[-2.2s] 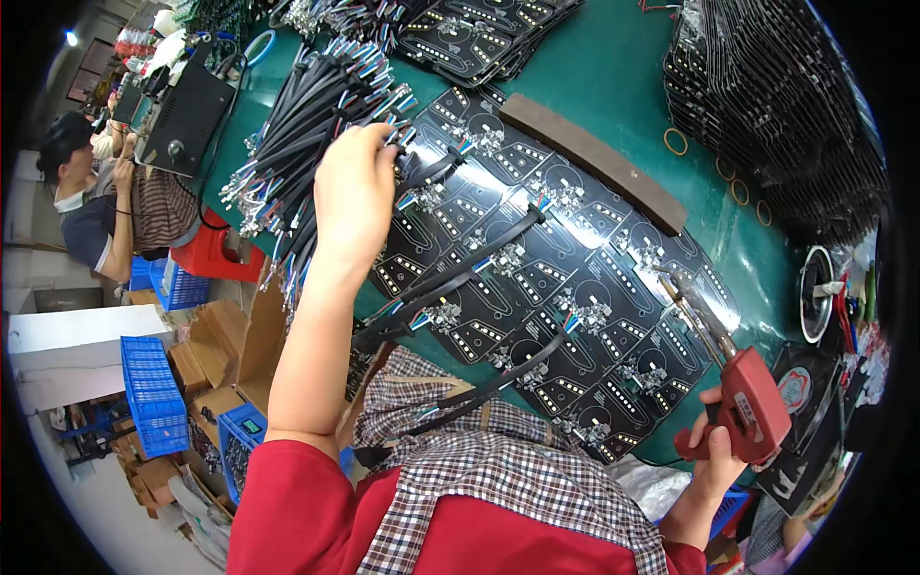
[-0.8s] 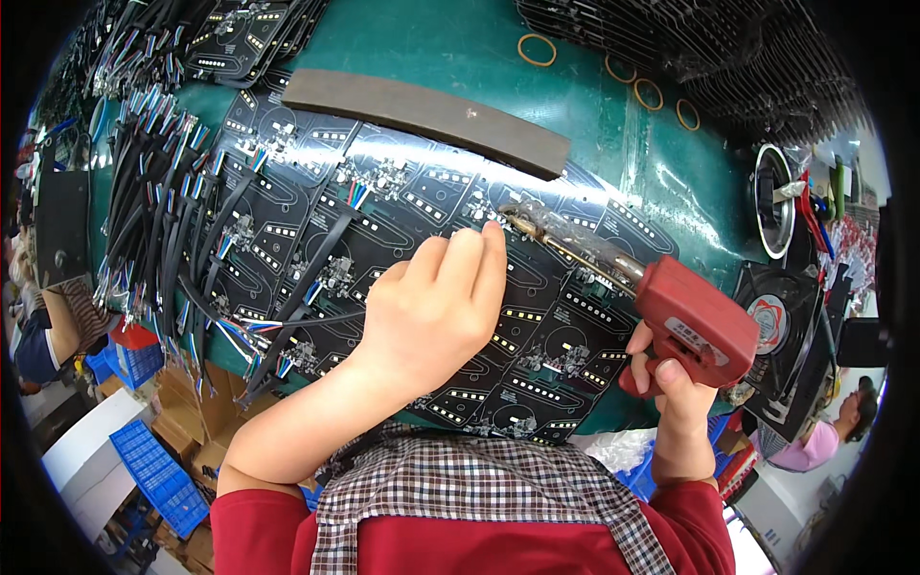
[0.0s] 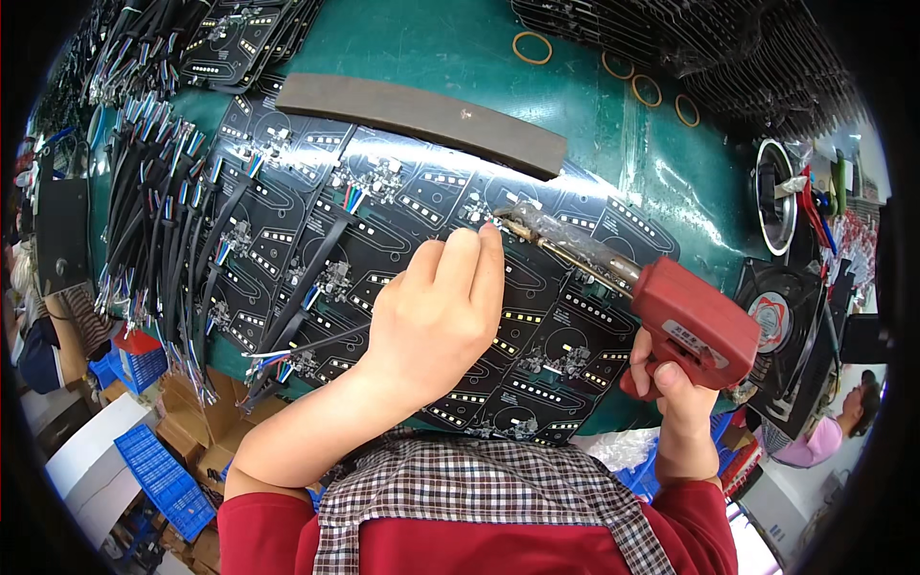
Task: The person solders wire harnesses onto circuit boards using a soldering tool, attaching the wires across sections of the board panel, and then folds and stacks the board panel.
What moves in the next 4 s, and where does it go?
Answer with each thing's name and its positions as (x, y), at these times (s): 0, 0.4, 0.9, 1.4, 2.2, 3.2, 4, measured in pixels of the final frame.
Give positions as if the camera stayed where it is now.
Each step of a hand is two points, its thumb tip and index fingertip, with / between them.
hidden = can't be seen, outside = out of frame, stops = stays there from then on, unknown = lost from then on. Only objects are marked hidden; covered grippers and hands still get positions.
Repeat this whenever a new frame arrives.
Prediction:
red soldering gun: (681, 313) (680, 318) (679, 315) (684, 319) (685, 326) (675, 318) (673, 332)
black wire harness: (338, 338) (342, 343) (347, 347) (348, 345) (348, 346) (355, 349) (366, 373)
right hand: (658, 375)/(645, 314) (651, 378)/(639, 312) (648, 375)/(645, 315) (662, 374)/(650, 305) (656, 384)/(642, 315) (636, 376)/(634, 306) (639, 392)/(637, 327)

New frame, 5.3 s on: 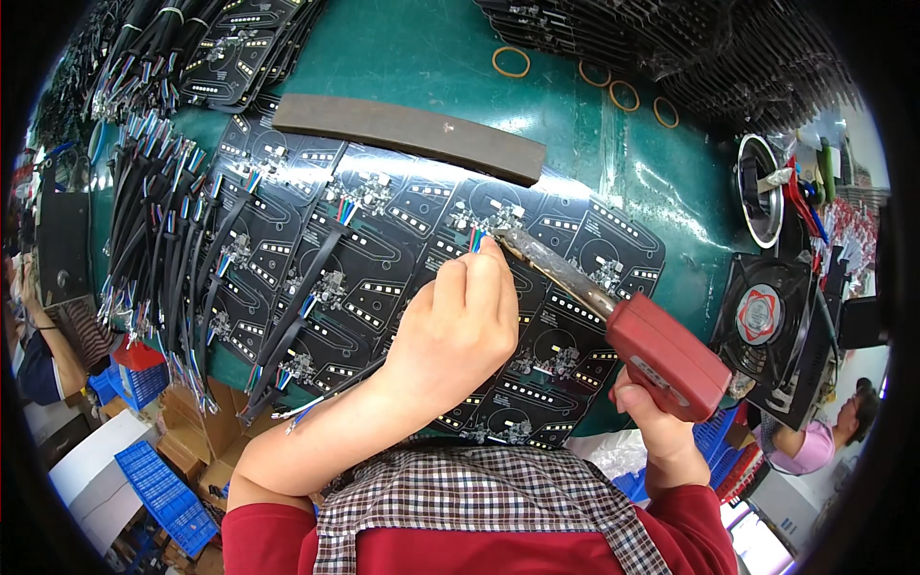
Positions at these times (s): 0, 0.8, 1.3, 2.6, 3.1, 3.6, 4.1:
red soldering gun: (655, 348) (723, 389) (688, 442) (622, 447) (627, 453) (626, 445) (634, 450)
black wire harness: (362, 375) (414, 365) stops
black wire harness: hidden hidden (228, 322) (374, 482) stops
left hand: (475, 278)/(482, 245) (219, 223)/(203, 201) (223, 301)/(217, 278) (462, 441)/(477, 414) stops
right hand: (605, 397)/(629, 326) (695, 415)/(713, 373) (658, 475)/(681, 416) (582, 482)/(600, 424) (597, 492)/(603, 427) (594, 484)/(605, 420) (614, 490)/(615, 422)

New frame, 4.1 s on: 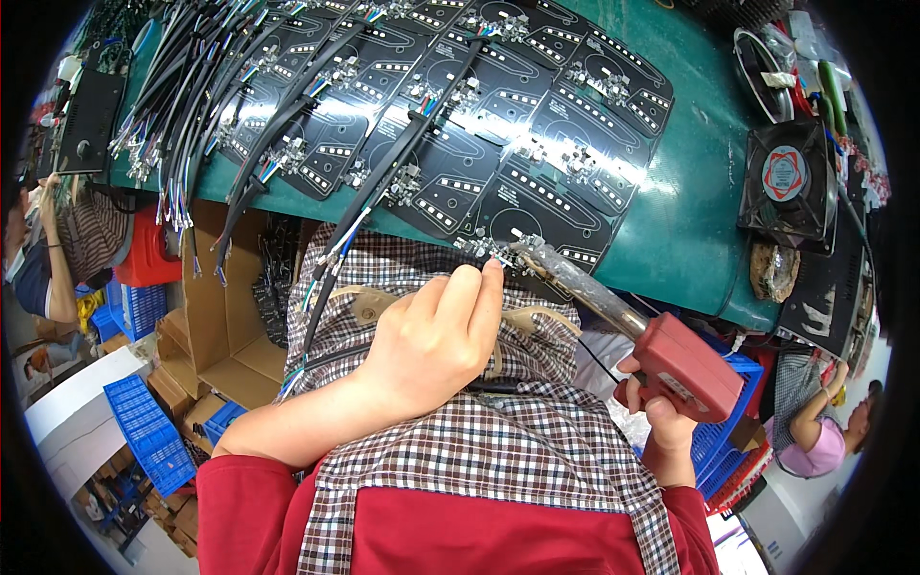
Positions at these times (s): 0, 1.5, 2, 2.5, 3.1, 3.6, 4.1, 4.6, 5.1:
red soldering gun: (674, 361) (684, 384) (686, 381) (698, 235) (643, 235) (710, 329) (672, 253) (660, 248) (657, 391)
black wire harness: (342, 351) (348, 366) (348, 352) (400, 316) (458, 275) (399, 313) (338, 351) (340, 356) (344, 359)
left hand: (466, 307)/(486, 262) (455, 286)/(473, 265) (461, 282)/(480, 253) (451, 275)/(467, 257) (446, 299)/(465, 273) (452, 293)/(472, 260) (461, 308)/(476, 268) (454, 295)/(477, 270) (459, 304)/(475, 262)
right hand: (653, 410)/(648, 333) (634, 431)/(651, 347) (639, 427)/(642, 347) (669, 277)/(673, 213) (583, 269)/(628, 203) (683, 379)/(680, 293) (625, 298)/(639, 218) (607, 302)/(619, 219) (615, 437)/(610, 370)

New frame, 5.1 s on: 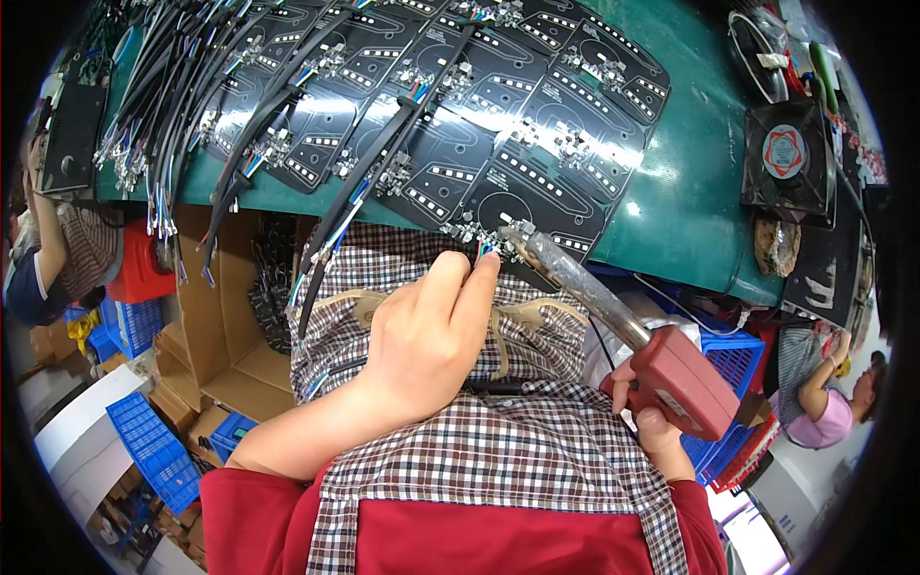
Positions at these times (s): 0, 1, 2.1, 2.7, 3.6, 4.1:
red soldering gun: (673, 372) (670, 380) (655, 374) (671, 373) (666, 182) (649, 378)
left hand: (468, 297)/(484, 252) (474, 300)/(485, 259) (468, 301)/(486, 253) (476, 287)/(484, 259) (484, 267)/(487, 267) (481, 269)/(481, 270)
right hand: (636, 422)/(624, 354) (609, 403)/(614, 376) (589, 402)/(608, 370) (578, 412)/(607, 365) (648, 245)/(649, 188) (593, 420)/(625, 353)

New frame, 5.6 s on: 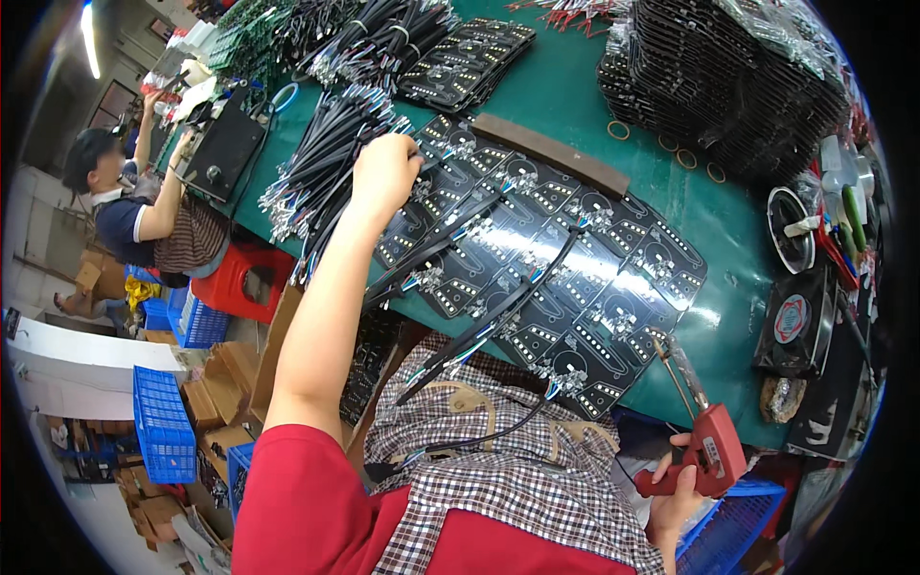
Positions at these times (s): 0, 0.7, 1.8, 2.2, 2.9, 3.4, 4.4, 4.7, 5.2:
red soldering gun: (713, 440) (719, 445) (694, 443) (690, 446) (686, 453) (699, 437) (717, 442) (714, 440) (703, 450)
black wire harness: hidden (482, 229) (598, 334) (598, 334) (599, 334) (601, 330) (476, 363) (479, 388) (596, 337)
left hand: (418, 165)/(411, 151) (503, 177)/(522, 145) (573, 355)/(594, 332) (573, 355)/(594, 333) (581, 349)/(586, 339) (580, 352)/(591, 335) (571, 347)/(587, 326) (579, 358)/(591, 336) (585, 354)/(600, 338)
right hand: (690, 465)/(705, 428) (696, 473)/(711, 428) (660, 477)/(679, 417) (654, 465)/(680, 421) (647, 471)/(679, 426) (669, 469)/(681, 418) (687, 480)/(695, 419) (688, 471)/(695, 416) (675, 481)/(683, 424)

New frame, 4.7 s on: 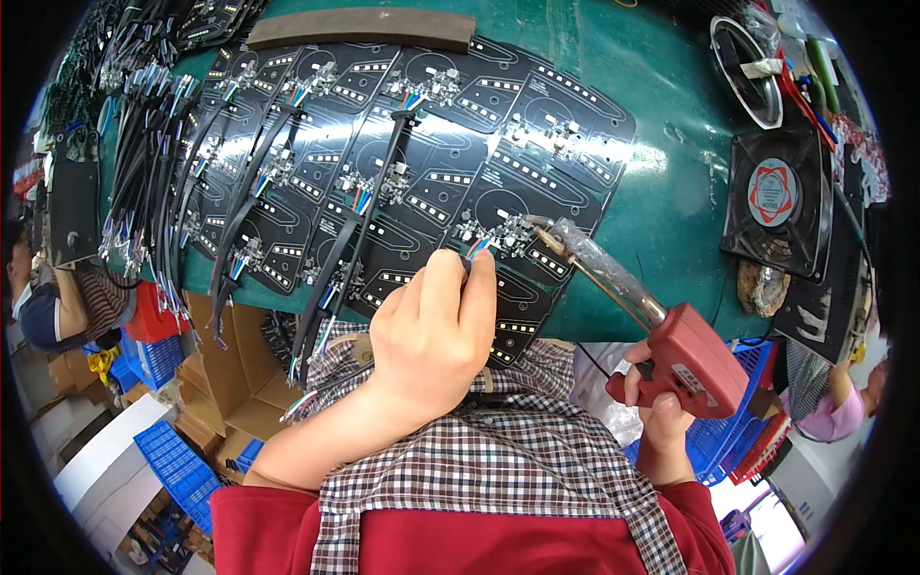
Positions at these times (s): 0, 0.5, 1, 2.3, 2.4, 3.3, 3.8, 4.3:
red soldering gun: (687, 352) (674, 365) (670, 366) (662, 354) (662, 354) (639, 218) (600, 169) (604, 168)
black wire harness: (349, 377) (485, 253) (495, 253) (494, 249) (495, 250) hidden hidden (447, 274)
left hand: (470, 288)/(476, 257) (478, 279)/(489, 258) (495, 285)/(499, 256) (492, 289)/(500, 255) (488, 286)/(502, 258) (467, 293)/(466, 272) (458, 291)/(455, 270) (470, 269)/(457, 262)
right hand: (658, 407)/(657, 312) (643, 418)/(643, 324) (632, 413)/(647, 331) (624, 401)/(642, 317) (624, 401)/(640, 323) (628, 253)/(605, 208) (587, 204)/(561, 177) (593, 202)/(569, 175)

